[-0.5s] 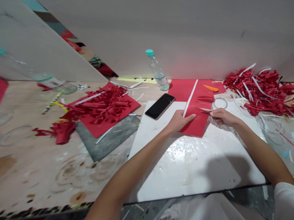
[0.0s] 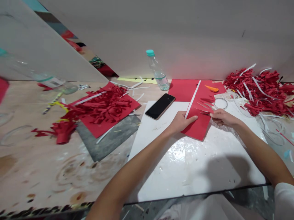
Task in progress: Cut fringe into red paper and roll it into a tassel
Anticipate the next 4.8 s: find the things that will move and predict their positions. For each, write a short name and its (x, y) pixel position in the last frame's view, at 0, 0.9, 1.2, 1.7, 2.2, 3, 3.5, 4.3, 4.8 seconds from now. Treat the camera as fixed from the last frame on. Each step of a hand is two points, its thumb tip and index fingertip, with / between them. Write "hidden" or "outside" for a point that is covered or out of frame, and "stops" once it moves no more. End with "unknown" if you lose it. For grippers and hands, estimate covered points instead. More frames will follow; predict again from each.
red paper sheet with white edge strip: (200, 113) (204, 116) (205, 115) (207, 117) (207, 116) (197, 111) stops
left hand: (199, 117)/(195, 120) (203, 120)/(199, 124) (203, 120)/(199, 125) (204, 122)/(200, 127) (205, 123)/(201, 127) (195, 113)/(192, 117) (197, 114)/(194, 117) stops
right hand: (209, 115)/(219, 119) (206, 116)/(203, 118) (206, 116)/(202, 117) (205, 117)/(208, 122) (205, 117)/(204, 117) (214, 112)/(209, 115) (211, 114)/(217, 118) (210, 114)/(217, 118) (210, 114)/(219, 118)

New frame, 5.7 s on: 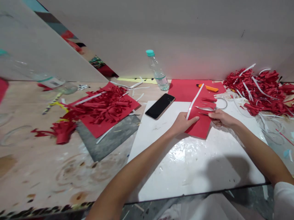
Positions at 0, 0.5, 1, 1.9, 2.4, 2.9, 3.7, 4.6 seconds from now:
red paper sheet with white edge strip: (201, 113) (203, 113) (204, 115) (207, 116) (207, 115) (206, 115) (197, 109) (198, 111)
left hand: (201, 118)/(197, 121) (202, 118)/(198, 122) (203, 120)/(200, 123) (205, 122)/(201, 126) (205, 122)/(202, 126) (205, 124)/(203, 125) (197, 114)/(194, 116) (197, 115)/(194, 117)
right hand: (208, 114)/(217, 119) (207, 116)/(213, 117) (206, 116)/(204, 115) (205, 117)/(207, 118) (205, 116)/(204, 117) (206, 115)/(209, 118) (212, 112)/(216, 118) (210, 113)/(218, 119)

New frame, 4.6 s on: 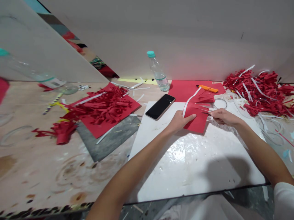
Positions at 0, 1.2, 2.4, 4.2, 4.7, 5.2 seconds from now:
red paper sheet with white edge strip: (198, 112) (202, 112) (205, 113) (209, 115) (199, 110) (199, 110)
left hand: (197, 115)/(194, 117) (201, 119)/(198, 121) (204, 120)/(202, 122) (205, 123)/(202, 127) (196, 114)/(194, 117) (196, 114)/(194, 117)
right hand: (210, 114)/(218, 119) (208, 115)/(218, 121) (206, 116)/(209, 119) (206, 117)/(208, 119) (211, 112)/(218, 116) (210, 113)/(219, 118)

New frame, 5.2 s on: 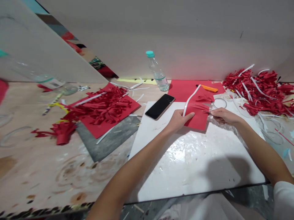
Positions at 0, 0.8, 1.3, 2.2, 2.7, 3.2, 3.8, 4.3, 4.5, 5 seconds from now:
red paper sheet with white edge strip: (198, 109) (197, 111) (197, 109) (200, 109) (200, 110) (202, 111) (205, 113) (206, 116) stops
left hand: (196, 113)/(194, 117) (195, 113)/(193, 117) (195, 113)/(193, 116) (198, 114)/(194, 119) (199, 115)/(195, 121) (201, 117)/(197, 122) (203, 119)/(200, 123) (204, 120)/(200, 126) stops
right hand: (210, 113)/(218, 117) (210, 113)/(218, 117) (210, 113)/(219, 117) (209, 114)/(219, 118) (208, 114)/(219, 119) (207, 114)/(218, 119) (206, 115)/(209, 119) (204, 117)/(204, 118) stops

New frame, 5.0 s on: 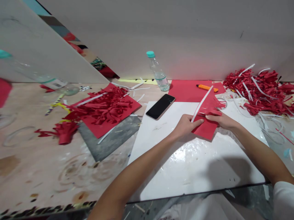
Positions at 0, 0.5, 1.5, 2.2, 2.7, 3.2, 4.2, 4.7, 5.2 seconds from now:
red paper sheet with white edge strip: (207, 114) (206, 113) (196, 106) (198, 109) (197, 111) (198, 109) (200, 110) stops
left hand: (205, 120)/(201, 126) (204, 120)/(199, 126) (194, 111)/(189, 117) (196, 113)/(191, 119) (196, 113)/(190, 120) (196, 113)/(190, 120) (199, 116)/(193, 122) (199, 116)/(196, 122) (201, 117)/(196, 125)
right hand: (205, 116)/(203, 116) (206, 114)/(209, 117) (213, 112)/(209, 116) (211, 113)/(218, 118) (211, 113)/(218, 118) (210, 113)/(215, 119) (208, 114)/(217, 119) (208, 113)/(217, 119) (206, 114)/(215, 119)

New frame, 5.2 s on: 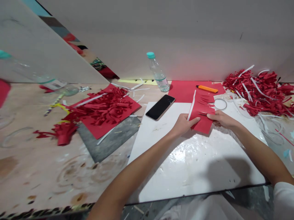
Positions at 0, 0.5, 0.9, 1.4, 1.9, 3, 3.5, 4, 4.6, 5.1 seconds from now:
red paper sheet with white edge strip: (202, 112) (205, 117) (205, 113) (207, 117) (206, 114) (197, 106) (199, 109) (200, 108) (202, 109) (203, 110)
left hand: (201, 118)/(196, 125) (203, 120)/(198, 127) (203, 120)/(198, 127) (204, 122)/(200, 129) (202, 119)/(198, 127) (195, 113)/(193, 120) (197, 114)/(194, 121) (199, 116)/(195, 122) (200, 117)/(197, 124) (202, 119)/(199, 126)
right hand: (206, 115)/(215, 120) (205, 116)/(206, 118) (205, 116)/(207, 118) (204, 117)/(204, 118) unknown

